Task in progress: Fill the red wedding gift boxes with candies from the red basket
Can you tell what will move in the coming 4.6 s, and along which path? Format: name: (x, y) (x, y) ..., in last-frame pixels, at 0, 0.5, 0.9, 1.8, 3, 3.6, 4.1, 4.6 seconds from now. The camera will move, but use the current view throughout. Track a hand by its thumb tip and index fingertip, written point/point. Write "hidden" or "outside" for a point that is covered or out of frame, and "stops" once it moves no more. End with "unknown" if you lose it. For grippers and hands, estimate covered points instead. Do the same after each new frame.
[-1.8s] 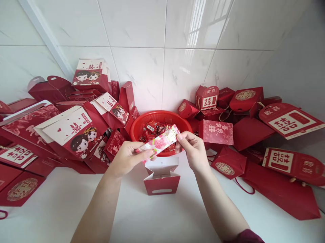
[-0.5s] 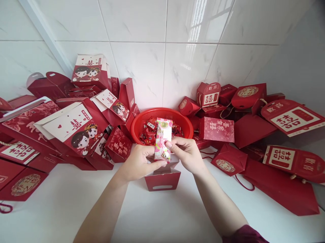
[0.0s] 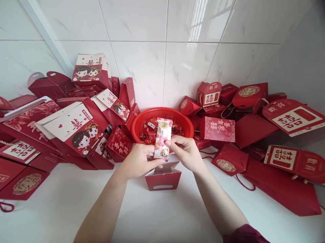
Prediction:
pink and white candy packet: (162, 140) (168, 144) (172, 143) (161, 168) (159, 160) hidden hidden hidden
red gift box with oval window: (163, 177) (164, 174) (164, 173) (163, 176) (163, 167) (165, 166) (169, 171) (170, 172)
left hand: (166, 161)/(165, 161) (164, 164)/(164, 160) (160, 160)/(165, 164) (160, 183)/(169, 162) (161, 171)/(164, 158) (160, 175)/(165, 160) (164, 178)/(169, 171) (166, 179)/(171, 173)
right hand: (166, 144)/(167, 150) (173, 143)/(175, 123) (178, 144)/(180, 127) (171, 165)/(156, 162) (163, 159)/(159, 159) (165, 165)/(157, 165) (177, 139)/(174, 143) unknown

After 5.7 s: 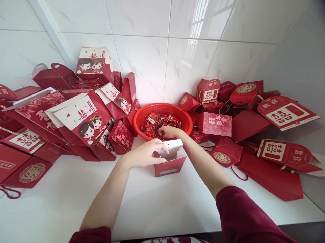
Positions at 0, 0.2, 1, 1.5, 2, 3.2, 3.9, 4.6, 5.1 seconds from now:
small red wrapped candy: hidden (165, 127) (184, 120) hidden hidden hidden hidden hidden hidden
red candy with white label: (151, 120) (151, 120) (151, 120) (151, 120) (151, 120) (155, 112) (178, 133) (169, 132) (169, 133)
left hand: (166, 162)/(170, 156) (166, 162)/(169, 157) (166, 162)/(173, 149) (165, 158)/(172, 148) (148, 126)/(147, 123) (159, 116)/(154, 118) (184, 149)/(178, 151) (161, 131)/(157, 140) (162, 133)/(158, 140)
right hand: (165, 138)/(160, 137) (170, 131)/(165, 131) (189, 121)/(193, 121) (185, 138)/(179, 140) (178, 156)/(177, 161) (175, 155)/(176, 160) (182, 131)/(180, 137) (177, 132)/(175, 126) (178, 130)/(175, 128)

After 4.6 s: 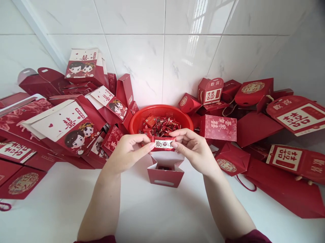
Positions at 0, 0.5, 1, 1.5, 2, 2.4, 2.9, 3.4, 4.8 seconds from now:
red gift box with oval window: (166, 171) (166, 171) (166, 171) (163, 162) (161, 162) (161, 161) (158, 163) (158, 166) (161, 162)
red candy with white label: (164, 144) (164, 145) (169, 145) (166, 151) hidden hidden hidden hidden hidden
left hand: (156, 143)/(151, 152) (156, 144)/(152, 153) (160, 163)/(165, 163) (157, 156)/(165, 153) (159, 157)/(165, 153) (159, 151)/(164, 146) (156, 142)/(154, 137) (155, 138)/(152, 136) (155, 158)/(159, 157)
right hand: (173, 144)/(171, 136) (175, 141)/(171, 139) (180, 142)/(176, 140) (176, 147)/(167, 149) (167, 158)/(162, 164) (168, 156)/(161, 158) (173, 141)/(173, 127) (172, 141)/(171, 141) (171, 153)/(166, 155)

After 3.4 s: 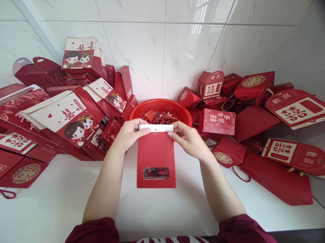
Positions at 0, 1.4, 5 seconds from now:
red gift box with oval window: (156, 157) (159, 154) outside
left hand: (153, 130)/(150, 128) (154, 150)/(158, 149) outside
right hand: (170, 133)/(169, 133) (169, 145)/(164, 147) (138, 170)/(134, 172)

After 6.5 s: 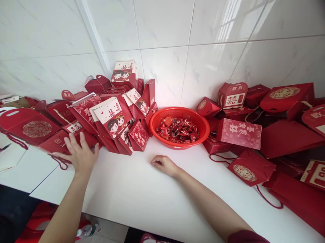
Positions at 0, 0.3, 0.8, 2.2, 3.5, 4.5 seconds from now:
red gift box with oval window: (66, 143) (90, 142) stops
red double-happiness gift box with rope handles: (314, 175) (314, 175) (314, 175) (227, 166) (195, 132) (193, 130)
left hand: (100, 143)/(84, 133) (141, 157)/(142, 151) (193, 180)/(201, 170) (189, 140)/(197, 132) (171, 134)/(172, 139) (170, 136)/(169, 142)
right hand: (154, 164)/(151, 165) (156, 168)/(152, 167) outside (244, 156)/(235, 153) (203, 147)/(206, 153) (202, 143)/(217, 154)

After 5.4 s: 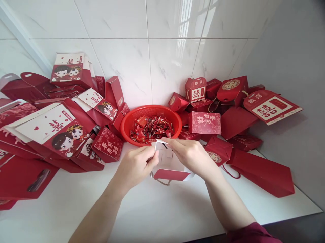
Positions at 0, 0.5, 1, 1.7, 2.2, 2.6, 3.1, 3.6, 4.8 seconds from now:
red double-happiness gift box with rope handles: (170, 163) (173, 164) (173, 177) (160, 177) (160, 173) (157, 173) (155, 172) stops
left hand: (156, 154)/(146, 164) (174, 187)/(173, 174) (166, 192)/(163, 191) (158, 165)/(157, 166) (147, 166)/(151, 165) (143, 164)/(149, 164) (143, 164)/(148, 163) (145, 165)/(149, 163) (153, 147)/(157, 146)
right hand: (175, 147)/(163, 139) (180, 142)/(171, 136) (174, 157)/(168, 156) (173, 148)/(169, 148) (155, 143)/(150, 138) (141, 136)/(137, 132) (142, 145)/(138, 143) unknown

